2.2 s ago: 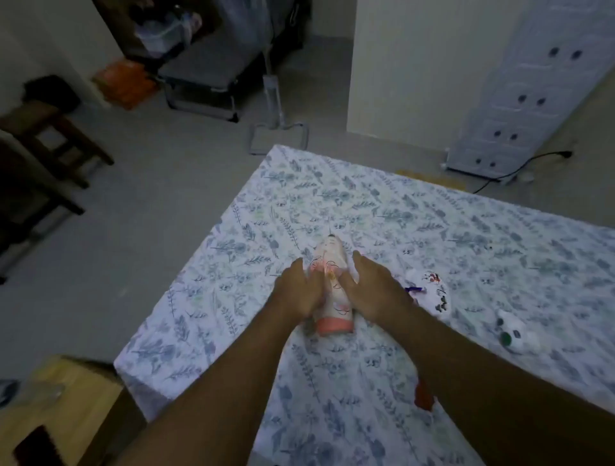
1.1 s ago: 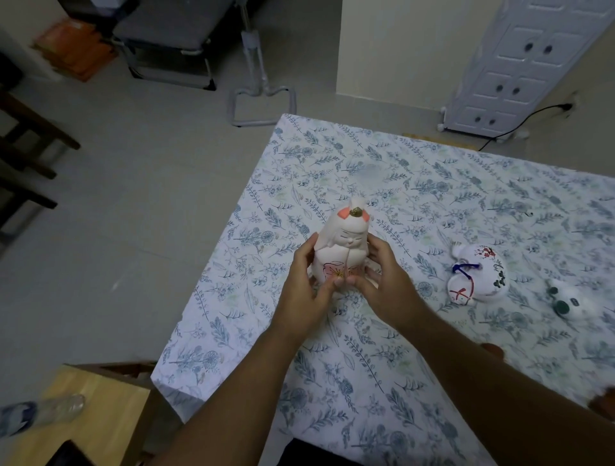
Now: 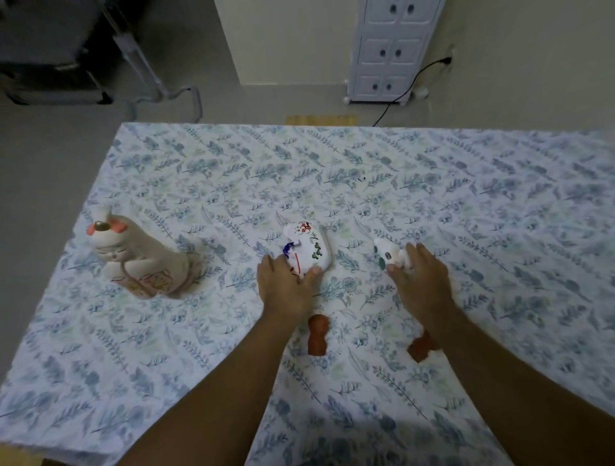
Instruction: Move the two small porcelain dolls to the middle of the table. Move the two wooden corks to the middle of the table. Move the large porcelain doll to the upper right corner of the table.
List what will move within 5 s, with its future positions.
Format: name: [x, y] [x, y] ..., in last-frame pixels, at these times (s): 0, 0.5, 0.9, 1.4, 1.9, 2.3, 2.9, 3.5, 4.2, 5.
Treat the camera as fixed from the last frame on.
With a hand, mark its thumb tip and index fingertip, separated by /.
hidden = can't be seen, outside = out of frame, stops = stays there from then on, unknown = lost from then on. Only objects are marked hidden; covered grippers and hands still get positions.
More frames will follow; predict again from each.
large cream and pink porcelain doll: [142, 261] [142, 261] [142, 261] [142, 261] [142, 261] [142, 261] [142, 261] [142, 261] [140, 249] outside
white porcelain figurine with blue cord: [307, 248] [323, 232] [333, 234] stops
tiny white porcelain figurine: [390, 255] [381, 247] stops
brown wooden cork: [318, 334] [318, 334] [318, 334] [317, 327] [340, 321] [345, 323] stops
brown wooden cork: [422, 347] [422, 347] [422, 347] [431, 342] [399, 323] [388, 333] [387, 332] [381, 336] stops
left hand: [317, 267]/[286, 261] [326, 245]/[312, 232] [338, 254]/[318, 224] [339, 335]/[315, 317] [343, 334]/[346, 311] [356, 337]/[348, 316] [351, 343]/[353, 329] [167, 333]/[152, 303] [125, 278]/[111, 244] [607, 160]/outside
right hand: [386, 266]/[403, 259] [374, 263]/[386, 229] [367, 267]/[383, 227] [413, 336]/[438, 323] [379, 332]/[395, 307] [371, 351]/[378, 323] [372, 354]/[384, 323] [203, 333]/[214, 283] [145, 287]/[140, 237] [598, 205]/outside

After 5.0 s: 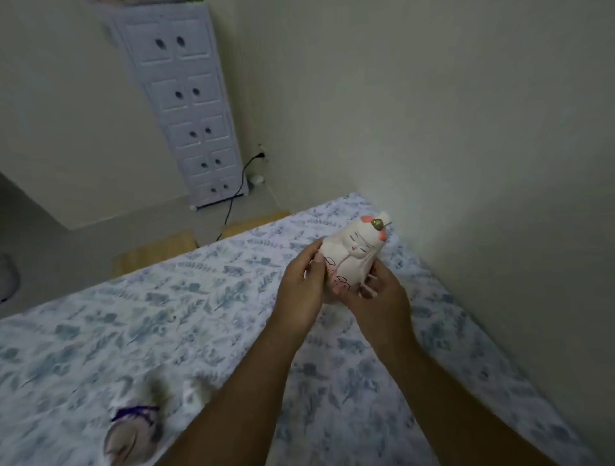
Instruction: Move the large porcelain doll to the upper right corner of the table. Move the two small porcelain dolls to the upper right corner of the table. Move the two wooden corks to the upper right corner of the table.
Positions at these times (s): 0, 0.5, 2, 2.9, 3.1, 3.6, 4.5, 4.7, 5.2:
large cream and pink porcelain doll: [351, 255] [388, 214] stops
white porcelain figurine with blue cord: [133, 425] [133, 425] [133, 425] [310, 325] [366, 295] [392, 274] stops
tiny white porcelain figurine: [197, 394] [197, 394] [197, 394] [359, 330] [406, 306] [412, 303] [419, 320] stops
left hand: [315, 252]/[324, 237] [365, 209]/[371, 202] outside/[75, 447] [309, 341]/[313, 317] [366, 308]/[368, 286] [391, 290]/[386, 269] [386, 306]/[365, 275] [323, 362]/[301, 325] outside
right hand: [332, 286]/[350, 255] [375, 234]/[389, 213] [162, 465]/[174, 403] [352, 344]/[365, 312] [393, 314]/[409, 292] [401, 310]/[418, 289] [404, 331]/[426, 303] [370, 369]/[380, 334] outside

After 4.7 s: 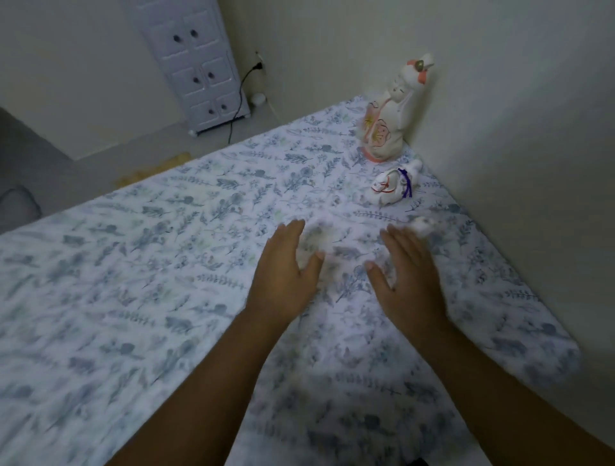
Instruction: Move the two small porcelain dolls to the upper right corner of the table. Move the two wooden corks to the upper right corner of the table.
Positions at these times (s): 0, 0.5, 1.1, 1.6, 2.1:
brown wooden cork: hidden [187, 402] [324, 340] [452, 262] [453, 266]
brown wooden cork: hidden [222, 389] [380, 348] [487, 281] [485, 295]
left hand: [313, 259]/[292, 227] [193, 423]/[181, 382] [326, 359]/[335, 340] [461, 273]/[463, 242] [457, 280]/[461, 247]
right hand: [362, 268]/[375, 237] [221, 406]/[218, 348] [367, 360]/[376, 335] [472, 286]/[477, 278] [467, 298]/[477, 299]

